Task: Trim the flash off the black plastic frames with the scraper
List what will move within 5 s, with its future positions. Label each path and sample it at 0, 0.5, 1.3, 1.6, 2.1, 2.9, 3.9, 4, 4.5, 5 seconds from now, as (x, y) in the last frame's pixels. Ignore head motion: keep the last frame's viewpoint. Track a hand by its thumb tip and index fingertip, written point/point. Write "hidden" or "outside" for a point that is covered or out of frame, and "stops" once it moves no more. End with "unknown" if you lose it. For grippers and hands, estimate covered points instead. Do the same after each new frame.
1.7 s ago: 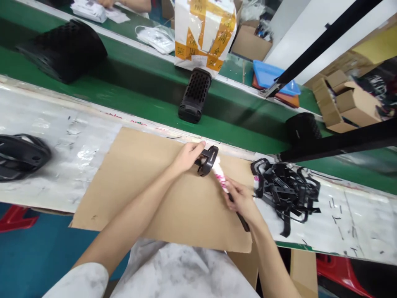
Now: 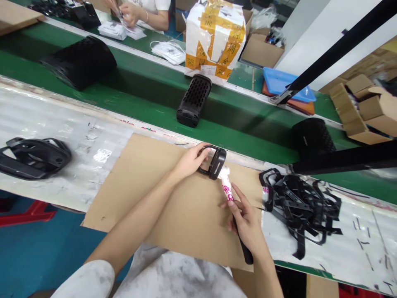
black plastic frame with handle: (213, 162) (211, 159) (221, 165) (226, 164) (209, 163) (219, 172) (222, 174) (222, 174) (202, 166) (200, 161)
hammer with white-wrapped head and black handle: (233, 209) (237, 207) (235, 206) (236, 207) (231, 207) (234, 211) (235, 213) (236, 212) (250, 214) (235, 205)
left hand: (210, 149)/(212, 148) (207, 148)/(204, 142) (205, 157)/(220, 152) (216, 166)/(220, 162) (206, 156)/(208, 150) (224, 163)/(207, 171) (227, 163)/(214, 175) (227, 164)/(215, 175) (202, 138)/(191, 157) (198, 132)/(188, 153)
right hand: (230, 200)/(232, 186) (231, 201)/(233, 190) (233, 198)/(228, 194) (234, 199)/(229, 193) (229, 208)/(228, 192) (233, 210)/(233, 197) (232, 210)/(233, 198) (232, 209)/(233, 198) (247, 211)/(241, 204) (236, 198)/(231, 194)

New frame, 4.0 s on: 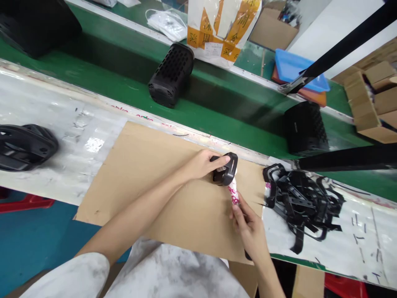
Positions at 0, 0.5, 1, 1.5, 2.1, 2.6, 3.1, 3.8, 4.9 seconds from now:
black plastic frame with handle: (225, 169) (203, 160) (201, 154) (206, 157) (209, 169) (229, 162) (214, 160) (219, 159) (196, 151)
hammer with white-wrapped head and black handle: (236, 207) (252, 211) (237, 202) (236, 192) (224, 190) (251, 188) (245, 198) (240, 196) (241, 195)
left hand: (231, 158)/(216, 170) (204, 129)/(191, 150) (200, 122)/(187, 145) (201, 125)/(196, 150) (217, 139)/(217, 152) (227, 161)/(216, 168) (216, 144)/(205, 156) (217, 145)/(207, 158) (190, 126)/(183, 143)
right hand: (232, 205)/(233, 192) (249, 208)/(241, 199) (238, 195)/(232, 190) (220, 190)/(229, 179) (213, 192)/(216, 192) (251, 179)/(240, 174) (244, 196)/(246, 181) (238, 193)/(236, 181) (236, 197)/(240, 184)

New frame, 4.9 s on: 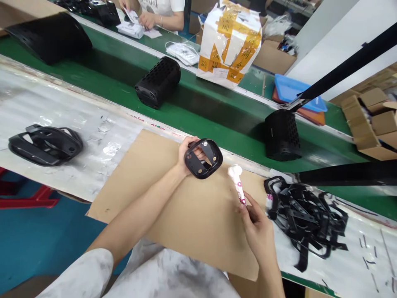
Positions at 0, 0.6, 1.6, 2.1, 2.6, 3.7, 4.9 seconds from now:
black plastic frame with handle: (203, 158) (216, 176) (221, 174) (226, 179) stops
left hand: (199, 135)/(191, 150) (211, 157)/(203, 168) (221, 157)/(222, 157) (224, 160)/(225, 161) (225, 165)/(222, 159) (217, 169)/(219, 170) (218, 169)/(217, 169)
right hand: (239, 205)/(242, 193) (223, 176)/(219, 166) (227, 163)/(224, 157) (226, 168)/(227, 161) (227, 166)/(232, 162) (224, 164)/(223, 160) (228, 166)/(229, 160)

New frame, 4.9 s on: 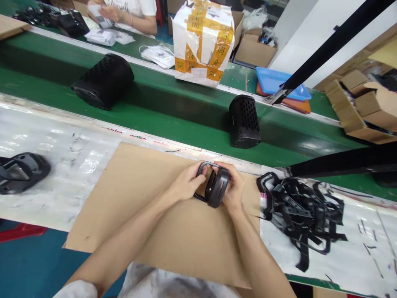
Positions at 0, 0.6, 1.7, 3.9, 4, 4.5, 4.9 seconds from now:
black plastic frame with handle: (213, 185) (226, 169) (236, 184) (233, 189) (232, 187) (225, 173) (216, 171)
left hand: (203, 176)/(203, 175) (206, 162)/(209, 153) (210, 177)/(215, 180) (202, 181)/(210, 183) (204, 179)/(214, 178) (204, 169)/(208, 168) (195, 155)/(196, 170)
right hand: (214, 171)/(214, 164) (211, 167)/(205, 162) (213, 177)/(213, 183) (214, 176)/(202, 189) (213, 180)/(204, 186) (209, 171)/(206, 166) (211, 168)/(205, 168)

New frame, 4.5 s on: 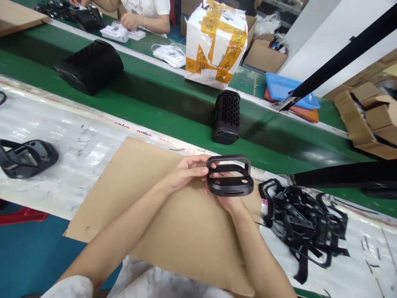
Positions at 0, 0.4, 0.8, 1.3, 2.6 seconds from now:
black plastic frame with handle: (230, 176) (221, 173) (212, 159) (99, 143) outside
left hand: (209, 170)/(213, 169) (200, 155)/(201, 170) (191, 143)/(185, 155) (77, 138)/(85, 145) (114, 198)/(122, 191)
right hand: (212, 173)/(210, 167) (215, 169)/(208, 169) (209, 176)/(202, 180) (202, 179)/(200, 180) (199, 183)/(200, 175)

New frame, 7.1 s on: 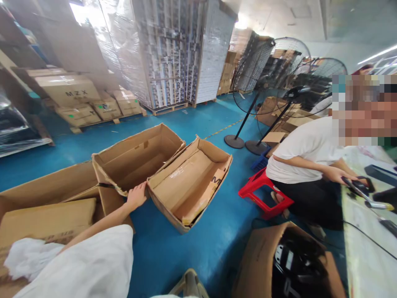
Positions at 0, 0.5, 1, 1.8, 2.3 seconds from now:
open empty cardboard box: (189, 184) (185, 187) (181, 185) (186, 187) (202, 182)
left hand: (142, 196)/(144, 183) (150, 197)/(145, 182) (215, 211)/(213, 193) (207, 213)/(209, 197) (208, 213)/(208, 196)

